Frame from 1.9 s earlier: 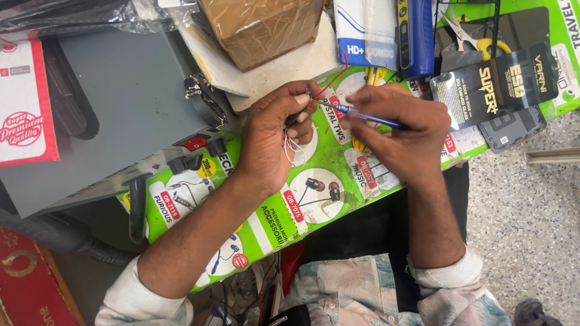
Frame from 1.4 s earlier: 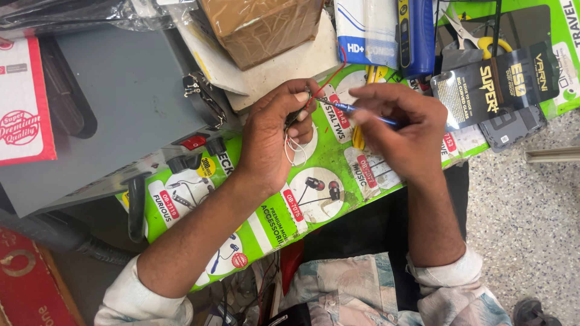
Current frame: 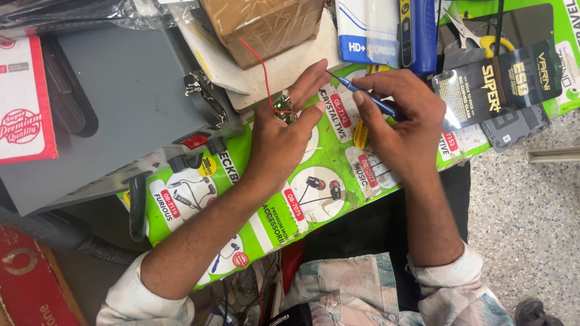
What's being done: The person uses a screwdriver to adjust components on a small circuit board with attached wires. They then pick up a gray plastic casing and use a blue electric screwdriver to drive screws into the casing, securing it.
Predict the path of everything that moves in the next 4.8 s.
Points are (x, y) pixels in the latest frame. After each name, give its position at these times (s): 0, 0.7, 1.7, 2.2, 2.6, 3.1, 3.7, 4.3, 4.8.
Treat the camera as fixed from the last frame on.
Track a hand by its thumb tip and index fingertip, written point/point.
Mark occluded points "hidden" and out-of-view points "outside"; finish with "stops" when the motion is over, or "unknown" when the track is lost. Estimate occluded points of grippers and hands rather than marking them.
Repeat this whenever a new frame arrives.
small green circuit board with wires: (284, 106) (277, 102) (257, 94) (320, 130) (324, 130) (332, 99) (337, 89) (356, 117) (327, 135)
thin blue precision screwdriver: (365, 95) (362, 93) (379, 71) (379, 82) (366, 89) (384, 77) (441, 51) (422, 63) (388, 93)
left hand: (320, 108)/(323, 63) (313, 108)/(315, 63) (297, 87)/(301, 55) (331, 109)/(348, 116) (313, 86)/(353, 106) (336, 114)/(355, 90) (338, 106)/(346, 80) (341, 128)/(343, 75) (347, 151)/(355, 130)
right hand: (359, 95)/(360, 81) (356, 94)/(359, 79) (387, 81)/(386, 65) (343, 124)/(341, 115) (329, 150)/(336, 117) (343, 111)/(347, 99) (376, 80)/(383, 71) (380, 112)/(381, 105) (345, 123)/(350, 109)

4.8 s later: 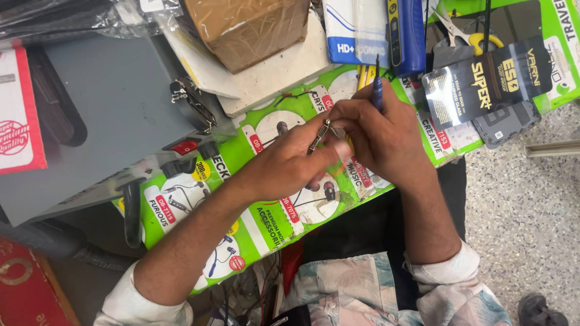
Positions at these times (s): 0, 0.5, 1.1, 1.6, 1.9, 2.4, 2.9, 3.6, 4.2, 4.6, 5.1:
small green circuit board with wires: (319, 137) (305, 105) (295, 91) (295, 105) (293, 105) (294, 100) (298, 104) (298, 104) (301, 105) (297, 104) (295, 102)
thin blue precision screwdriver: (377, 92) (409, 61) (355, 109) (356, 113) (359, 113) (352, 113) (348, 111) stops
left hand: (339, 151)/(347, 131) (319, 108)/(306, 94) (305, 96)/(294, 87) (302, 111)/(290, 97) (303, 108)/(286, 95) (303, 101)/(297, 91) (310, 107)/(301, 90) (304, 112)/(295, 93) (305, 113)/(295, 94) (302, 114)/(293, 94) (299, 112)/(291, 93)
right hand: (337, 124)/(340, 110) (410, 80)/(415, 59) (347, 110)/(355, 96) (345, 112)/(353, 100) (349, 111)/(356, 100) (339, 111)/(347, 99) (350, 105)/(350, 97) (349, 110)/(346, 103) (343, 116)/(346, 110) (335, 113)/(345, 103) (342, 117)/(340, 96)

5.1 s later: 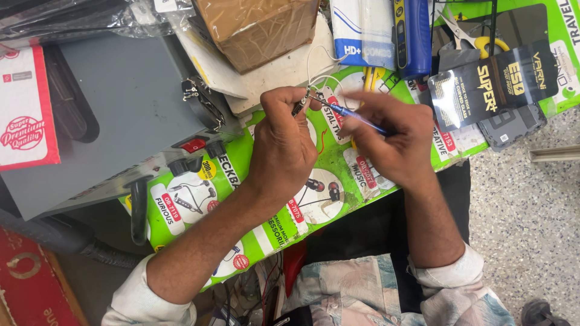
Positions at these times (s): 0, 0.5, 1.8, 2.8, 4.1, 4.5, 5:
small green circuit board with wires: (301, 103) (301, 108) (282, 118) (273, 130) (324, 124) (337, 128) (352, 111)
thin blue precision screwdriver: (352, 115) (353, 114) (412, 114) (384, 97) (391, 72) (408, 69) (441, 60)
left hand: (304, 113)/(297, 94) (309, 115)/(298, 97) (295, 113)/(283, 108) (285, 129)/(275, 113) (319, 146)/(348, 112) (328, 148)/(350, 118) (337, 141)/(359, 102)
right hand: (348, 119)/(346, 98) (344, 118)/(357, 110) (399, 109)/(400, 100) (378, 100)/(384, 90) (356, 115)/(354, 84) (367, 106)/(368, 113) (411, 85)/(407, 93)

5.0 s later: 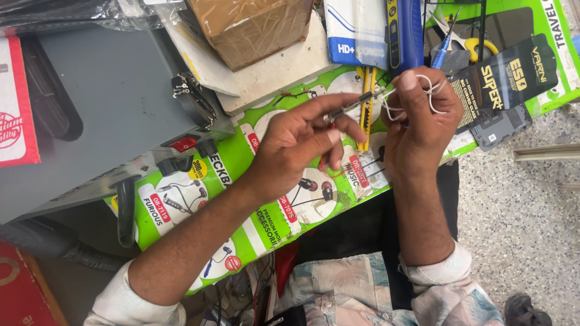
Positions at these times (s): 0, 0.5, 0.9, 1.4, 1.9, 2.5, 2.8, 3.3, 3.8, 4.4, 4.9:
small green circuit board with wires: (350, 106) (332, 91) (341, 99) (346, 102) (346, 101) (353, 105) (353, 103) (339, 117) (342, 119) (346, 115) (349, 115)
thin blue precision screwdriver: (440, 54) (474, 68) (438, 71) (437, 74) (430, 69) (418, 67) (417, 65) (418, 63) (420, 67) (429, 66) (432, 66)
left hand: (335, 137)/(358, 97) (314, 105)/(332, 86) (323, 116)/(338, 92) (335, 124)/(339, 90) (333, 124)/(336, 96) (338, 127)/(341, 102) (340, 127)/(341, 100) (340, 129)/(343, 98) (341, 139)/(342, 102) (336, 133)/(333, 99) (344, 135)/(338, 104)
right hand: (410, 80)/(406, 88) (416, 98)/(410, 79) (364, 99)/(376, 90) (364, 99)/(378, 86) (363, 99)/(372, 93) (352, 113)/(368, 101) (353, 113)/(367, 99) (377, 97)/(371, 92) (375, 100)/(374, 103) (383, 99)/(380, 104) (388, 97)/(383, 103)

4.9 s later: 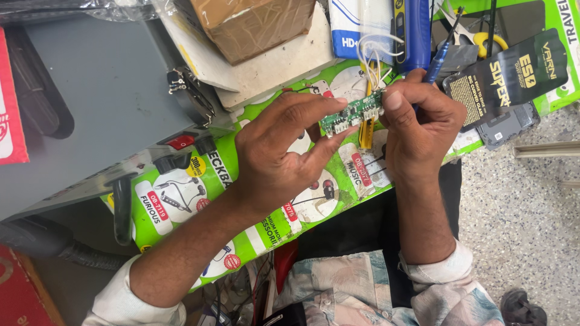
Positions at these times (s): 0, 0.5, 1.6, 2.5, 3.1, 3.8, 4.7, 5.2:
small green circuit board with wires: (352, 114) (358, 112) (370, 113) (371, 112) (363, 107) (338, 89) (330, 112) (305, 86)
thin blue precision screwdriver: (437, 63) (438, 60) (428, 61) (434, 57) (429, 59) (428, 58) (396, 68) (465, 88)
left hand: (346, 135)/(340, 102) (335, 124)/(341, 102) (335, 142)/(351, 117) (345, 132)/(344, 129) (335, 126)/(335, 124) (318, 104)/(309, 109) (341, 120)/(337, 104) (309, 94)/(309, 84)
right hand: (391, 95)/(386, 101) (404, 92)/(392, 100) (397, 88)/(386, 105) (401, 85)/(388, 96) (394, 90)/(384, 87) (365, 98)/(375, 75) (358, 108)/(357, 105) (442, 89)/(415, 88)

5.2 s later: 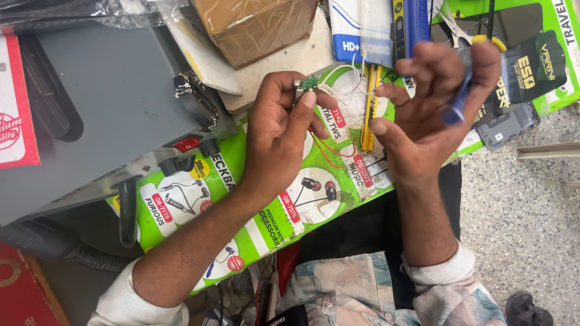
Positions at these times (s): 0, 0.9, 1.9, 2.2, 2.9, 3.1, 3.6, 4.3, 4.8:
small green circuit board with wires: (306, 88) (314, 89) (264, 84) (262, 83) (272, 93) (291, 115) (281, 119) (264, 170) (265, 159)
thin blue precision screwdriver: (463, 89) (450, 93) (407, 103) (416, 103) (442, 111) (440, 111) (448, 105) (330, 131) (347, 141)
left hand: (311, 95)/(310, 86) (320, 103)/(316, 85) (264, 80)/(263, 63) (256, 75)/(259, 62) (319, 119)/(255, 80) (334, 126)/(272, 88) (306, 99)/(259, 66) (288, 157)/(267, 129) (289, 149)/(264, 130)
right hand: (440, 91)/(414, 90) (393, 82)/(435, 92) (370, 122)/(397, 103) (360, 122)/(402, 111) (384, 113)/(430, 118) (382, 112)/(433, 116) (399, 108)/(435, 108) (314, 164)/(313, 128) (321, 154)/(340, 153)

